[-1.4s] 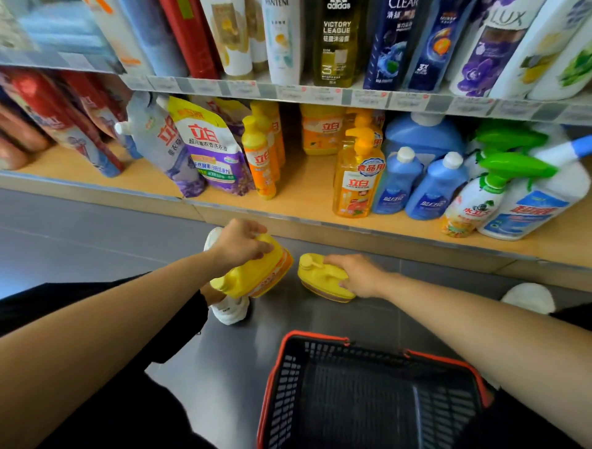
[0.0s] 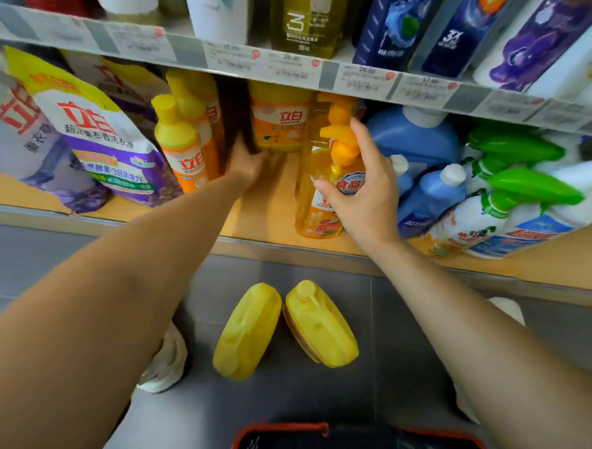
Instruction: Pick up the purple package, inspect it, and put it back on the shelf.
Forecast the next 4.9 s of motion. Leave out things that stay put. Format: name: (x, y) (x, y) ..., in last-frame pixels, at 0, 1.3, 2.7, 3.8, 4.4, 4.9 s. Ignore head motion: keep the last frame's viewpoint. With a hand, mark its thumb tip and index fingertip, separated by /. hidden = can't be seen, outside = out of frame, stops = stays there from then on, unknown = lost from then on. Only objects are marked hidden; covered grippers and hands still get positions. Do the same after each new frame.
large yellow detergent jug: (280, 116) (263, 154) outside outside outside hidden
left hand: (271, 149)/(242, 131) (277, 199)/(241, 179) (324, 442)/(363, 312) (441, 306)/(429, 252) (445, 385)/(464, 325) outside/(502, 332)
right hand: (316, 179)/(357, 125) (316, 180)/(356, 126) (437, 350)/(485, 344) (457, 334)/(559, 350) (513, 353)/(543, 353) (559, 394)/outside

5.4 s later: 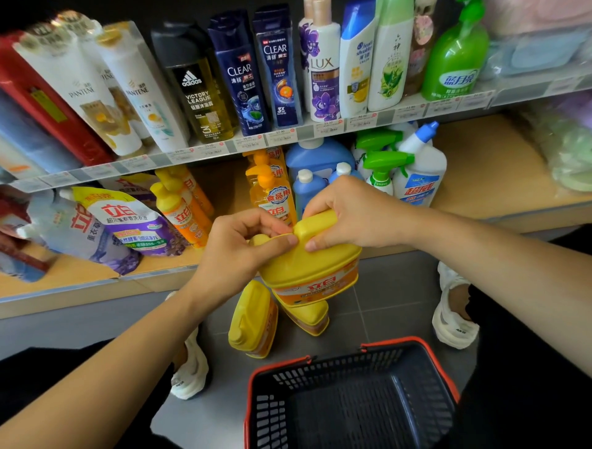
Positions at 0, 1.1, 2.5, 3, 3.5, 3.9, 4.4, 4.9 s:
large yellow detergent jug: (310, 261) (307, 248) (296, 198) (267, 197) (280, 233) (291, 243) (298, 230) (293, 229)
left hand: (293, 240)/(289, 234) (260, 221)/(263, 184) (260, 241)/(253, 213) (240, 202)/(207, 160) (287, 242)/(266, 181) (281, 222)/(286, 201) (268, 216)/(256, 182) (253, 196)/(245, 205)
right hand: (302, 245)/(311, 238) (311, 211)/(310, 204) (341, 148)/(336, 147) (345, 159)/(351, 139) (290, 258)/(276, 193) (294, 256)/(287, 199) (296, 241)/(295, 193) (299, 241)/(296, 185)

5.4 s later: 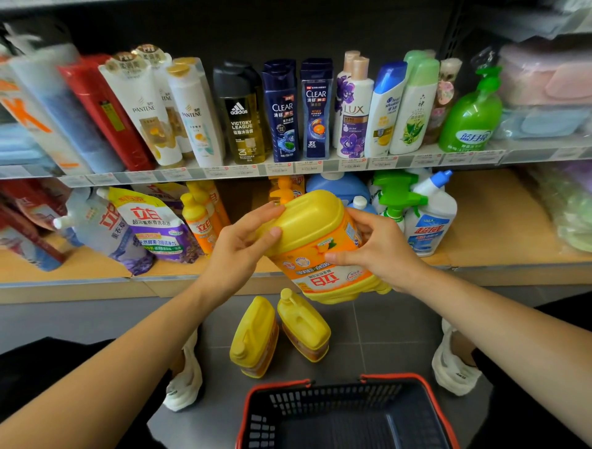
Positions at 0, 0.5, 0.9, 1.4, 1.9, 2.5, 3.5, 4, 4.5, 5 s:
large yellow detergent jug: (319, 248) (317, 248) (314, 239) (256, 248) (157, 319) (216, 340) (225, 317) stops
slim orange dish soap bottle with yellow cap: (199, 223) (199, 223) (199, 223) (199, 223) (199, 223) (199, 223) (199, 223) (200, 226) (215, 229) (270, 245)
left hand: (275, 231)/(282, 208) (260, 241)/(259, 228) (304, 277)/(301, 269) (236, 249)/(226, 223) (191, 283)/(182, 265) (233, 321)/(232, 304) (208, 244)/(194, 236) (212, 225)/(188, 215) (219, 220)/(206, 201) (246, 195)/(256, 187)
right hand: (325, 256)/(329, 208) (329, 243)/(331, 217) (335, 225)/(337, 207) (314, 249)/(317, 229) (300, 330)/(300, 307) (304, 318)/(309, 305) (277, 235)/(295, 203) (286, 226)/(294, 190) (273, 228)/(279, 195) (265, 264)/(274, 225)

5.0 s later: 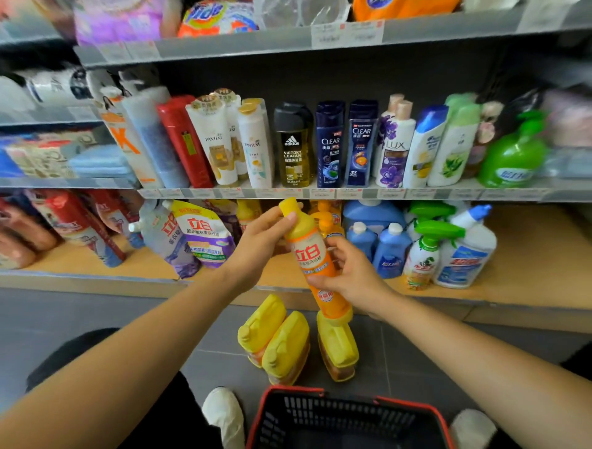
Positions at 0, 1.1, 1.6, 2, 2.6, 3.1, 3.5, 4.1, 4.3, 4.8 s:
slim orange dish soap bottle with yellow cap: (315, 262) (337, 295) (337, 288) (341, 289) (342, 289) (345, 290) (346, 296) (348, 293) (357, 280) (373, 255)
left hand: (296, 217)/(304, 210) (313, 251)/(321, 246) (331, 264)/(330, 254) (325, 255)/(331, 241) (326, 257)/(329, 243) (326, 261)/(328, 242) (324, 251)/(334, 240) (324, 253)/(329, 239) (330, 279)/(336, 266) (339, 287)/(330, 271)
right hand: (305, 279)/(315, 245) (332, 318)/(329, 300) (327, 310)/(327, 294) (332, 302)/(332, 289) (333, 304)/(331, 293) (335, 301)/(332, 291) (341, 299)/(326, 302) (334, 299)/(331, 291) (351, 282)/(347, 276) (379, 257)/(375, 275)

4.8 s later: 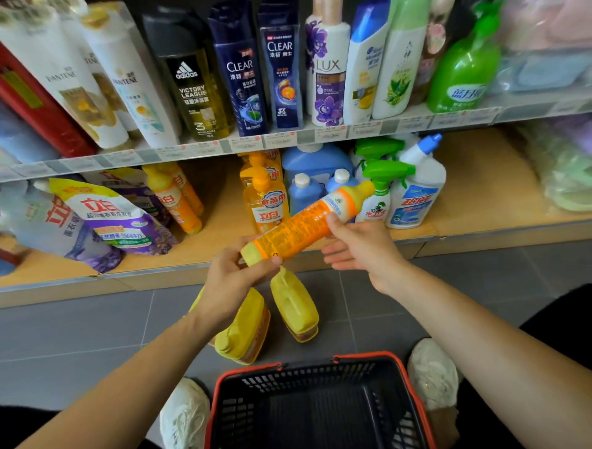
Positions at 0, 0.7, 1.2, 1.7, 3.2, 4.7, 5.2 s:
slim orange dish soap bottle with yellow cap: (307, 225) (275, 269) (292, 267) (279, 270) (249, 263) (253, 287) (253, 287)
slim orange dish soap bottle with yellow cap: (174, 199) (174, 199) (174, 199) (174, 199) (174, 199) (233, 241) (262, 281)
left hand: (280, 262)/(270, 241) (292, 266)/(283, 231) (310, 284)/(298, 240) (302, 271)/(284, 229) (195, 237)/(175, 223) (227, 286)/(222, 243) (278, 296)/(261, 252)
right hand: (324, 216)/(323, 237) (298, 250)/(290, 228) (288, 246)/(298, 243) (293, 250)/(287, 227) (253, 271)/(254, 248) (252, 211)/(249, 202) (285, 243)/(274, 214)

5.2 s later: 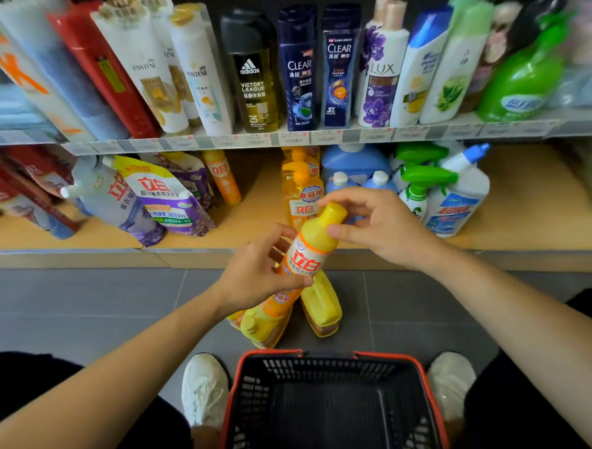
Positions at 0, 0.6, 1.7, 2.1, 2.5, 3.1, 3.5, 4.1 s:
slim orange dish soap bottle with yellow cap: (302, 262) (310, 283) (325, 275) (322, 287) (322, 288) (309, 249) (286, 211) (320, 229)
left hand: (313, 279)/(299, 238) (321, 296)/(323, 268) (330, 282)/(331, 253) (328, 273)/(341, 257) (328, 273)/(340, 258) (316, 241)/(308, 223) (278, 206)/(280, 195) (312, 260)/(307, 217)
right hand: (325, 230)/(319, 202) (343, 249)/(336, 232) (356, 196)/(344, 198) (353, 210)/(343, 197) (350, 216)/(342, 202) (337, 228)/(338, 208) (315, 286)/(314, 252) (334, 227)/(337, 202)

